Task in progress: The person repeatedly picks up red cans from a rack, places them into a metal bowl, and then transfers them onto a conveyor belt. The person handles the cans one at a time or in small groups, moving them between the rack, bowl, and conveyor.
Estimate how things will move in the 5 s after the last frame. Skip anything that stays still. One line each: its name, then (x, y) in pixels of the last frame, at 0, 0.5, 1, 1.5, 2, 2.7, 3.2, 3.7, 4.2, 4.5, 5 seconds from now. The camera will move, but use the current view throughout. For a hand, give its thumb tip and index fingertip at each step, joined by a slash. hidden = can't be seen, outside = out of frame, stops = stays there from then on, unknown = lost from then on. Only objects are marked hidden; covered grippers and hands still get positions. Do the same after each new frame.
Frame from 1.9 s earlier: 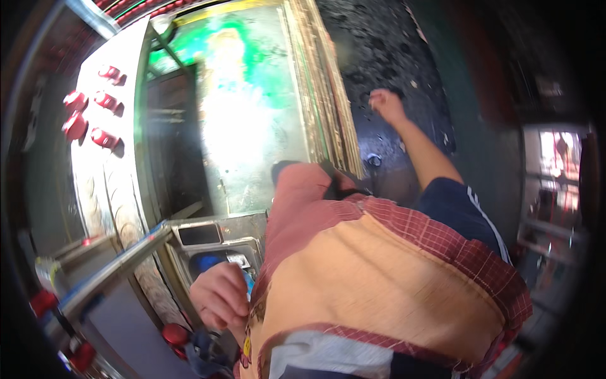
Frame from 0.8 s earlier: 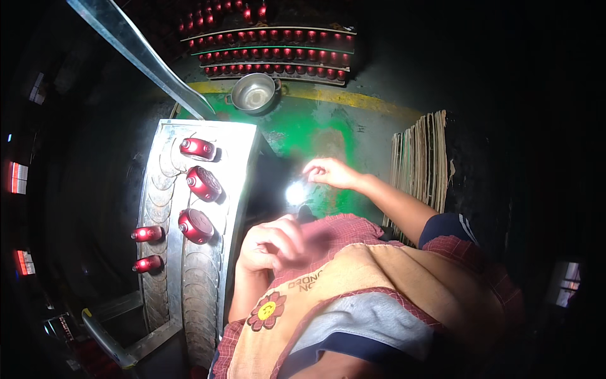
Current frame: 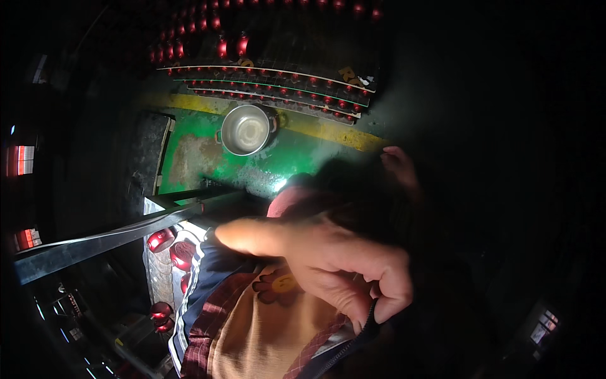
red round can: (223, 46) (223, 46) (223, 46) (223, 46) (223, 46) (223, 46) (223, 46) (223, 46) (223, 46) (239, 49) (224, 89)
red round can: (243, 45) (243, 45) (243, 45) (243, 45) (243, 45) (243, 45) (243, 45) (243, 45) (243, 45) (255, 50) (270, 53)
red round can: hidden outside outside (318, 13) (249, 110) (205, 141) (209, 139) (210, 60) (222, 56) stops
red round can: hidden outside outside outside (290, 32) (208, 95) (224, 91) (301, 36) (311, 45) stops
left hand: (338, 346)/(370, 336) outside/(369, 2) (330, 9)/outside (319, 34)/(312, 17) (234, 126)/(243, 117) (209, 149)/(219, 134) (202, 144)/(210, 133) (213, 64)/(203, 57) (228, 54)/(224, 44) (254, 52)/(253, 45) (236, 90)/(225, 84)
right hand: (385, 159)/(383, 153) (386, 94)/(386, 87) (376, 23)/(379, 8) (404, 34)/(407, 26) (328, 61)/(318, 65) (220, 126)/(210, 111) (235, 93)/(228, 99) (305, 48)/(302, 36) (278, 48)/(276, 32) (255, 54)/(257, 39) (270, 52)/(264, 41)

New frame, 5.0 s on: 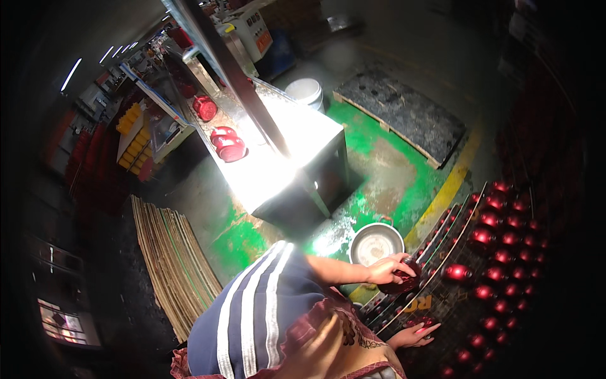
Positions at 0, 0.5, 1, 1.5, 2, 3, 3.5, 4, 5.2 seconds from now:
red round can: (401, 277) (373, 248) (376, 222) (371, 216) (426, 291) (436, 311) (436, 313) (378, 306) (168, 162)
red round can: (419, 327) (415, 317) (416, 263) (407, 267) (424, 343) (422, 338) (420, 341) (378, 340) (236, 142)
red round can: (457, 273) (457, 273) (457, 273) (457, 273) (457, 273) (450, 286) (452, 290) (397, 305) (159, 180)
red round can: (398, 364) (398, 364) (398, 364) (398, 364) (398, 364) (392, 359) (393, 358) (356, 356) (245, 170)
left hand: (398, 284)/(413, 275) (365, 230)/(375, 221) (368, 212)/(387, 227) (367, 212)/(380, 224) (426, 283)/(440, 277) (462, 285)/(467, 288) (434, 313)/(438, 317) (364, 306)/(371, 307) (164, 169)/(164, 164)
right hand: (424, 324)/(440, 325) (422, 328)/(436, 319) (419, 264)/(414, 248) (408, 267)/(410, 254) (420, 340)/(436, 343) (404, 359)/(411, 357) (416, 339)/(427, 339) (368, 352)/(375, 352) (233, 141)/(237, 138)

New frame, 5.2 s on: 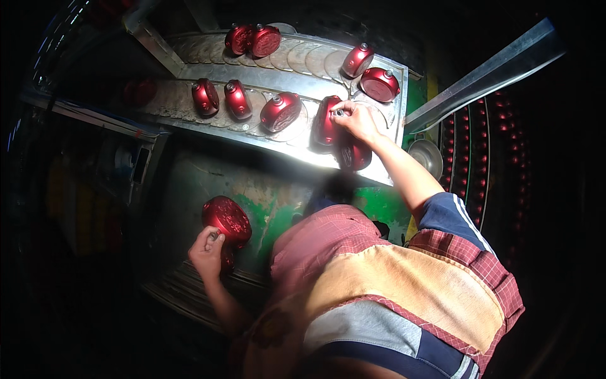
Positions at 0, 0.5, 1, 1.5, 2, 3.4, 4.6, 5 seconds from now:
red round can: (227, 221) (162, 185) (230, 9) (265, 5) (265, 5) (265, 5) hidden hidden
red round can: (223, 258) (198, 142) (197, 31) (241, 29) (239, 14) hidden hidden hidden
red round can: (355, 152) (359, 112) (377, 74) (377, 74) (377, 74) (377, 74) hidden hidden
left hand: (221, 236)/(215, 229) (148, 187)/(145, 180) (229, 18)/(231, 12) (264, 19)/(270, 15) (291, 26)/(294, 15) (401, 198)/(403, 197) (506, 246)/(508, 247) (502, 264)/(507, 263)
right hand: (334, 120)/(333, 114) (356, 83)/(357, 76) (406, 85)/(410, 77) (387, 113)/(394, 109) (393, 91)/(401, 84) (449, 241)/(454, 234) (496, 276)/(499, 278) (499, 267)/(506, 268)

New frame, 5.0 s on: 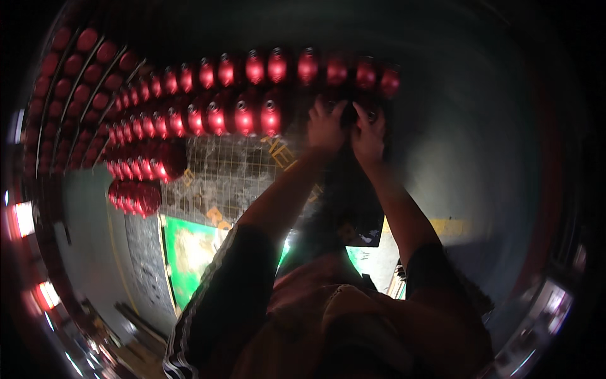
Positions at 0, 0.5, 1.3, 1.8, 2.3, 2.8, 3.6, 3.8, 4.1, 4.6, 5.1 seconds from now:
red round can: (327, 106) (313, 166) (200, 297) (205, 299) (205, 266) (232, 213) (238, 220) stops
red round can: (365, 112) (385, 152) (221, 290) (182, 306) (253, 243) (286, 209) (286, 223) stops
red round can: (244, 116) (244, 116) (244, 116) (244, 116) (244, 116) (244, 116) (244, 110) (221, 165) (195, 259) (194, 292) (199, 293)
red round can: (271, 116) (271, 116) (271, 116) (271, 116) (271, 116) (271, 116) (301, 114) (313, 142) (236, 251) (199, 272) (196, 291)
left hand: (344, 126)/(344, 103) (310, 174)/(302, 147) (198, 294)/(206, 279) (203, 296)/(208, 282) (199, 271)/(192, 258) (251, 218)/(241, 207) (256, 128)/(251, 102) (211, 177)/(197, 149) (182, 269)/(184, 251) (189, 292)/(191, 279) (196, 292)/(200, 282)
right hand: (354, 127)/(358, 104) (397, 152)/(406, 130) (222, 289)/(213, 279) (179, 302)/(194, 309) (260, 236)/(254, 219) (281, 227)/(275, 211) (301, 118)/(313, 91) (327, 154)/(337, 116) (234, 247)/(227, 225) (193, 271)/(188, 268) (189, 290)/(181, 280)

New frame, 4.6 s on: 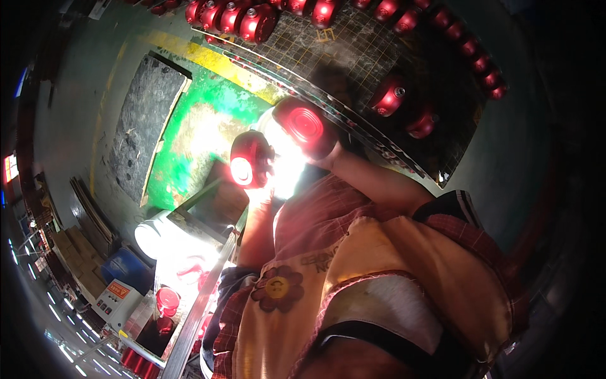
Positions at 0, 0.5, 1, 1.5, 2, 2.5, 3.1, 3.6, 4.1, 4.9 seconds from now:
red round can: (250, 159) (247, 166) (335, 82) (356, 81) (357, 86) stops
red round can: (305, 128) (304, 145) (477, 115) (458, 132) stops
red round can: (325, 9) (325, 9) (325, 9) (325, 9) (322, 1) (275, 82) (248, 153) (248, 161) (262, 151) (319, 60)
red round can: (407, 21) (407, 21) (407, 21) (407, 21) (410, 21) (423, 53) (304, 115) (300, 140) (381, 101) (433, 73)
left hand: (244, 158)/(253, 141) (244, 164)/(255, 153) (329, 92)/(322, 68) (354, 90)/(356, 79) (331, 19)/(333, 1) (254, 80)/(249, 71) (237, 153)/(253, 135) (243, 159)/(256, 144) (252, 139)/(259, 128) (327, 77)/(330, 59)
right hand: (307, 120)/(288, 118) (309, 137)/(290, 122) (486, 119)/(493, 111) (458, 120)/(465, 108) (395, 25)/(404, 11) (450, 60)/(443, 42) (315, 104)/(293, 104) (296, 150)/(288, 124) (404, 111)/(390, 88) (426, 82)/(434, 62)

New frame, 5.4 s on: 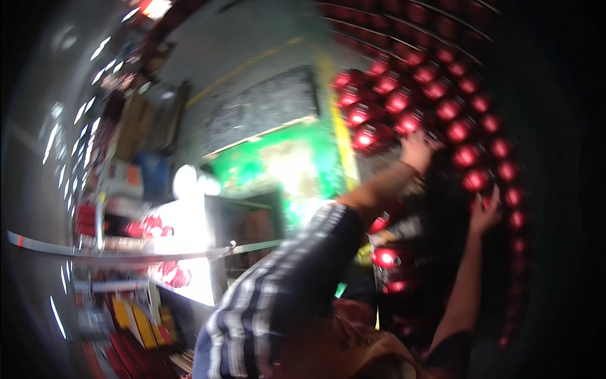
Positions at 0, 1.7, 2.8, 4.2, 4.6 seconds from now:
red round can: (431, 140) (270, 223) (457, 245) (451, 256) (451, 256)
red round can: (485, 201) (303, 244) (477, 324) (466, 328) (466, 328)
red round can: (467, 155) (467, 155) (467, 155) (478, 188) (357, 229)
red round can: (507, 337) (507, 337) (507, 337) (486, 361) (459, 368)
left hand: (427, 149)/(439, 144) (270, 217)/(285, 214) (457, 253)/(473, 241) (466, 199)/(482, 176) (334, 221)/(348, 187)
right hand: (481, 196)/(496, 184) (288, 242)/(295, 228) (475, 314)/(491, 315) (488, 367)/(494, 370) outside/(463, 376)

